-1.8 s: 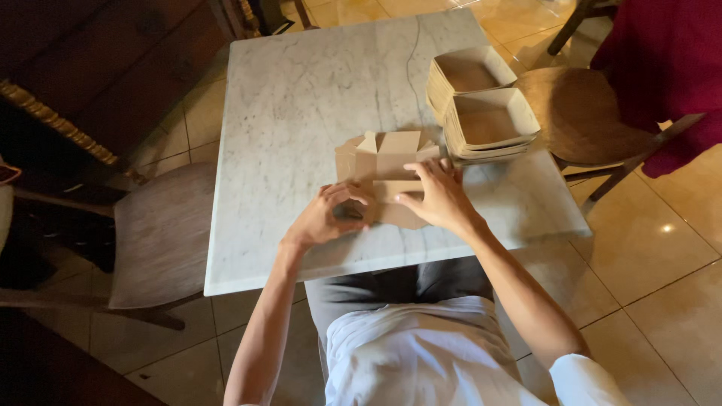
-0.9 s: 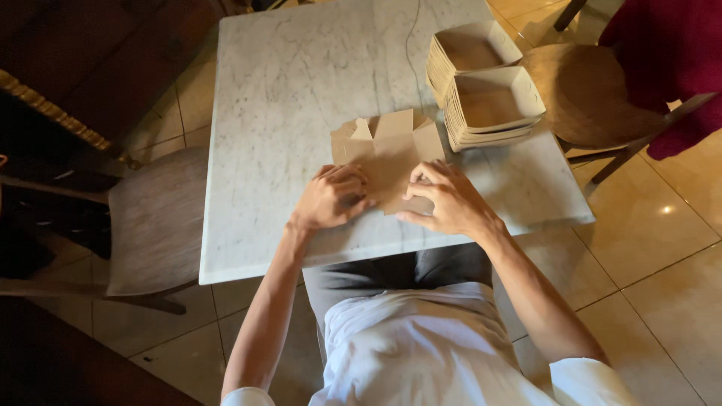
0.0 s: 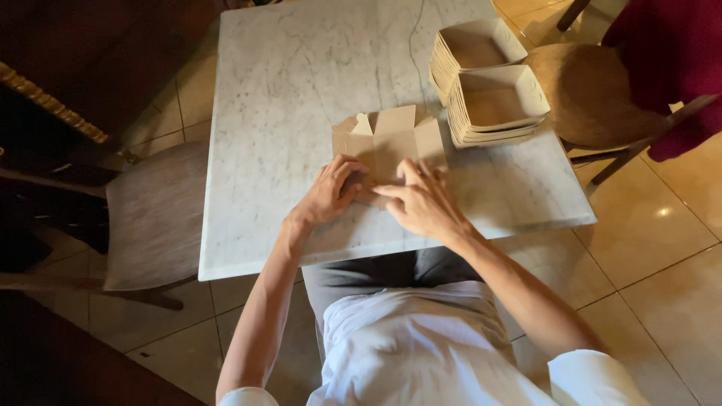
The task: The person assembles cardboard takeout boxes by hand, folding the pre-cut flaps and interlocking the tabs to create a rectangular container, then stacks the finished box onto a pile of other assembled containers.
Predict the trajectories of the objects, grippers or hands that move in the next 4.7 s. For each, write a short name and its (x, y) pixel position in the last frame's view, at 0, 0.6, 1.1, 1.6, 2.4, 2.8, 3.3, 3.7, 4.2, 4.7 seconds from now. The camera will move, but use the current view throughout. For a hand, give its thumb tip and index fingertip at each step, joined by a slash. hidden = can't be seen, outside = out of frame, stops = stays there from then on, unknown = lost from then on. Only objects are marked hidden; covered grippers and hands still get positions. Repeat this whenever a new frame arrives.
brown cardboard takeout box: (389, 158) (389, 157) (386, 151) (385, 150) (386, 147) (397, 122) (404, 93) (416, 107) (411, 114) (408, 124)
left hand: (361, 189)/(366, 173) (369, 187)/(368, 177) (408, 188)/(405, 170) (414, 186)/(414, 175) (404, 206)/(406, 177) (389, 123)/(389, 130) (412, 94)/(411, 106) (419, 101)/(414, 113) (423, 103)/(418, 112) (410, 107)/(405, 124)
right hand: (394, 201)/(382, 197) (430, 195)/(425, 167) (429, 165)/(429, 162) (431, 185)/(426, 179) (432, 170)/(429, 162) (426, 125)/(421, 123) (428, 103)/(436, 88) (426, 125)/(435, 111) (419, 130)/(423, 112) (408, 123)/(427, 119)

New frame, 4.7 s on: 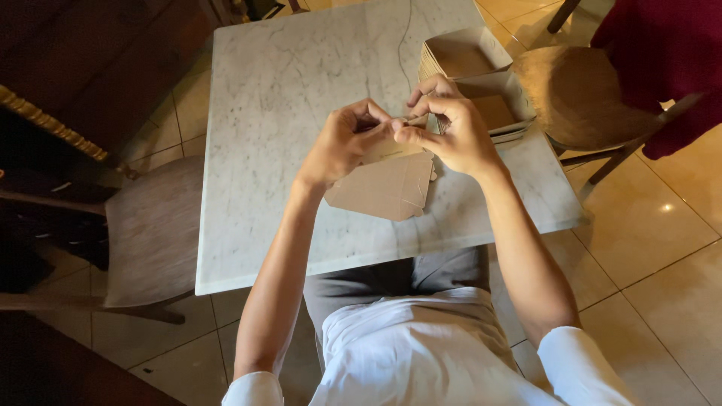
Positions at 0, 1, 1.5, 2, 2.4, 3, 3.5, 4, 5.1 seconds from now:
brown cardboard takeout box: (395, 135) (388, 147) (387, 157) (395, 137) (408, 137) (396, 123) (392, 132) (394, 145) (397, 154)
left hand: (396, 119)/(392, 136) (394, 150)/(393, 137) (392, 162)/(394, 152) (356, 143)/(355, 136) (400, 139)/(399, 133) (372, 117)/(368, 111) (375, 115)/(379, 129) (401, 136)/(382, 104) (395, 147)/(391, 114)
right hand: (396, 135)/(414, 130) (401, 144)/(402, 137) (394, 152)/(396, 152) (422, 136)/(433, 127) (399, 142)/(410, 138) (409, 123)/(412, 129) (394, 121)/(399, 123) (401, 122)/(401, 127) (402, 133)/(398, 146)

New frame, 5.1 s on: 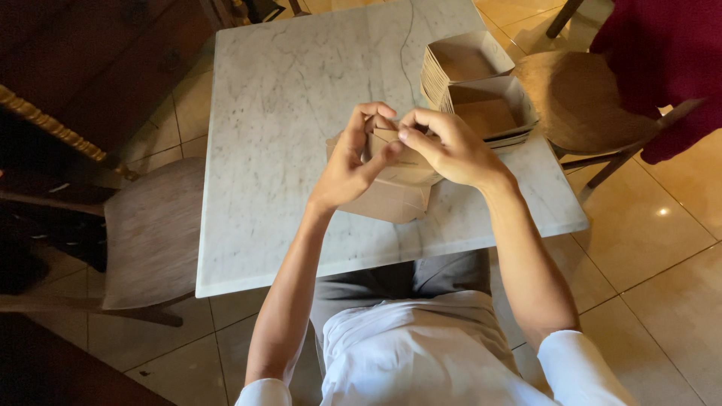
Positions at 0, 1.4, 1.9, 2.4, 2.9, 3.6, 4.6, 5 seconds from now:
brown cardboard takeout box: (399, 156) (412, 137) (408, 141) (406, 151) (410, 148) (409, 143) (395, 143) (393, 142)
left hand: (398, 148)/(394, 116) (400, 121)/(402, 125) (397, 121)/(402, 128) (407, 128)/(407, 135) (407, 119)/(407, 144) (399, 129)/(398, 144) (360, 133)/(357, 136) (373, 143)/(376, 121)
right hand: (404, 134)/(401, 147) (451, 116)/(453, 115) (418, 124)/(437, 103) (412, 133)/(411, 140) (417, 150)/(421, 144) (418, 137)/(419, 139) (435, 148)/(426, 119) (412, 165)/(419, 114)

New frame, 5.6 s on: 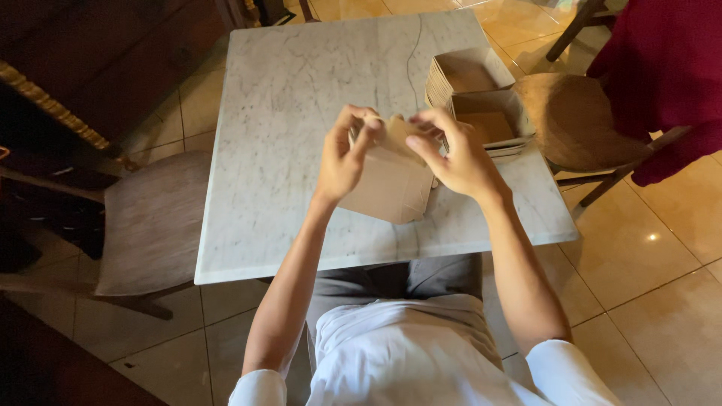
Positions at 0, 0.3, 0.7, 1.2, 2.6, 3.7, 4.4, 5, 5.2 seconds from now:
brown cardboard takeout box: (397, 138) (395, 137) (406, 137) (398, 148) (388, 137) (502, 101) (493, 113) stops
left hand: (376, 122)/(381, 124) (360, 122)/(365, 127) (372, 129)/(377, 136) (403, 150)/(392, 120) (371, 141)/(366, 127) (375, 182)/(366, 158) (375, 187)/(367, 167) stops
right hand: (409, 141)/(413, 124) (410, 137)/(411, 144) (414, 135)/(413, 142) (407, 134)/(411, 144) (412, 147)/(412, 150) (523, 136)/(495, 71) (501, 138)/(474, 96) (453, 107)/(462, 79) (452, 104)/(456, 79)

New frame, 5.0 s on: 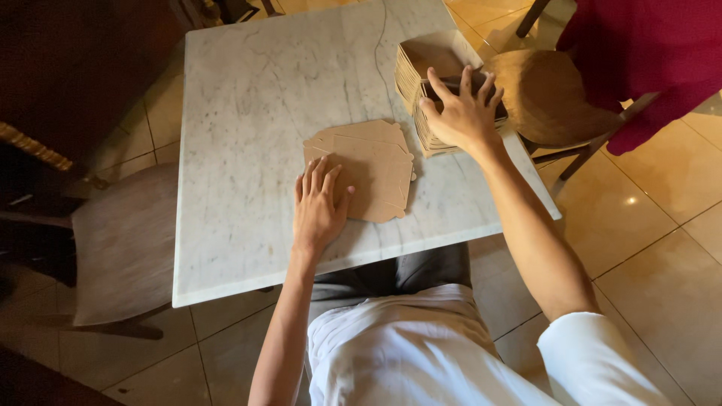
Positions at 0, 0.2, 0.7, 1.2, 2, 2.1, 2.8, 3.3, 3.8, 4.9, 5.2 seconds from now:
left hand: (350, 189)/(339, 168) (351, 188)/(340, 168) (350, 188)/(338, 165) (361, 194)/(341, 157) (332, 172)/(328, 163) (332, 178)/(332, 164) (335, 184)/(332, 169) (336, 182)/(334, 166) (333, 189)/(326, 177) (322, 194)/(331, 197) (330, 192)/(334, 192)
right hand: (423, 98)/(429, 68) (421, 95)/(424, 68) (415, 103)/(429, 58) (375, 197)/(374, 186) (372, 164)/(374, 159) (372, 163)/(377, 159) (342, 205)/(354, 170) (382, 203)/(395, 165) (401, 198)/(416, 160) (376, 200)/(375, 196) (373, 173)/(378, 176)

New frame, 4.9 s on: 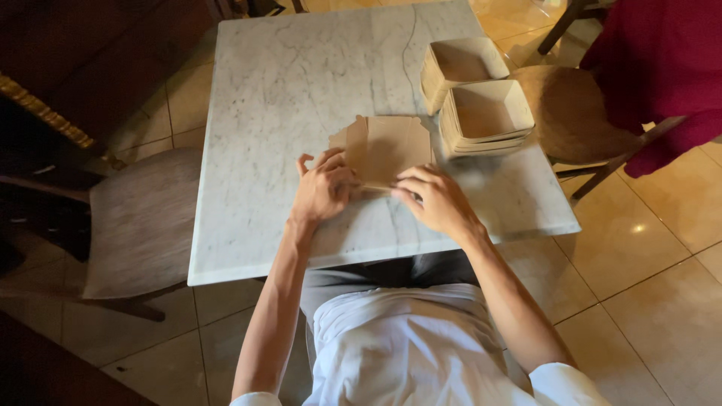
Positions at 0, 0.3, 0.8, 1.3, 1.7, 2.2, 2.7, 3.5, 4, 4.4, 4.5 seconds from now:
left hand: (345, 184)/(353, 187) (354, 182)/(357, 183) (365, 186)/(363, 185) (362, 185)/(360, 185) (366, 207)/(369, 177) (363, 190)/(356, 189) (355, 170)/(351, 161) (352, 186)/(352, 168) (368, 185)/(371, 169) (396, 188)/(395, 171) (395, 187)/(394, 174)
right hand: (398, 193)/(397, 189) (396, 167)/(401, 171) (384, 177)/(385, 155) (392, 206)/(404, 177) (393, 176)/(400, 142) (392, 210)/(393, 199) (387, 204)/(368, 188) (385, 200)/(370, 188) (412, 198)/(408, 184) (420, 193)/(418, 188) (423, 184)/(421, 182)

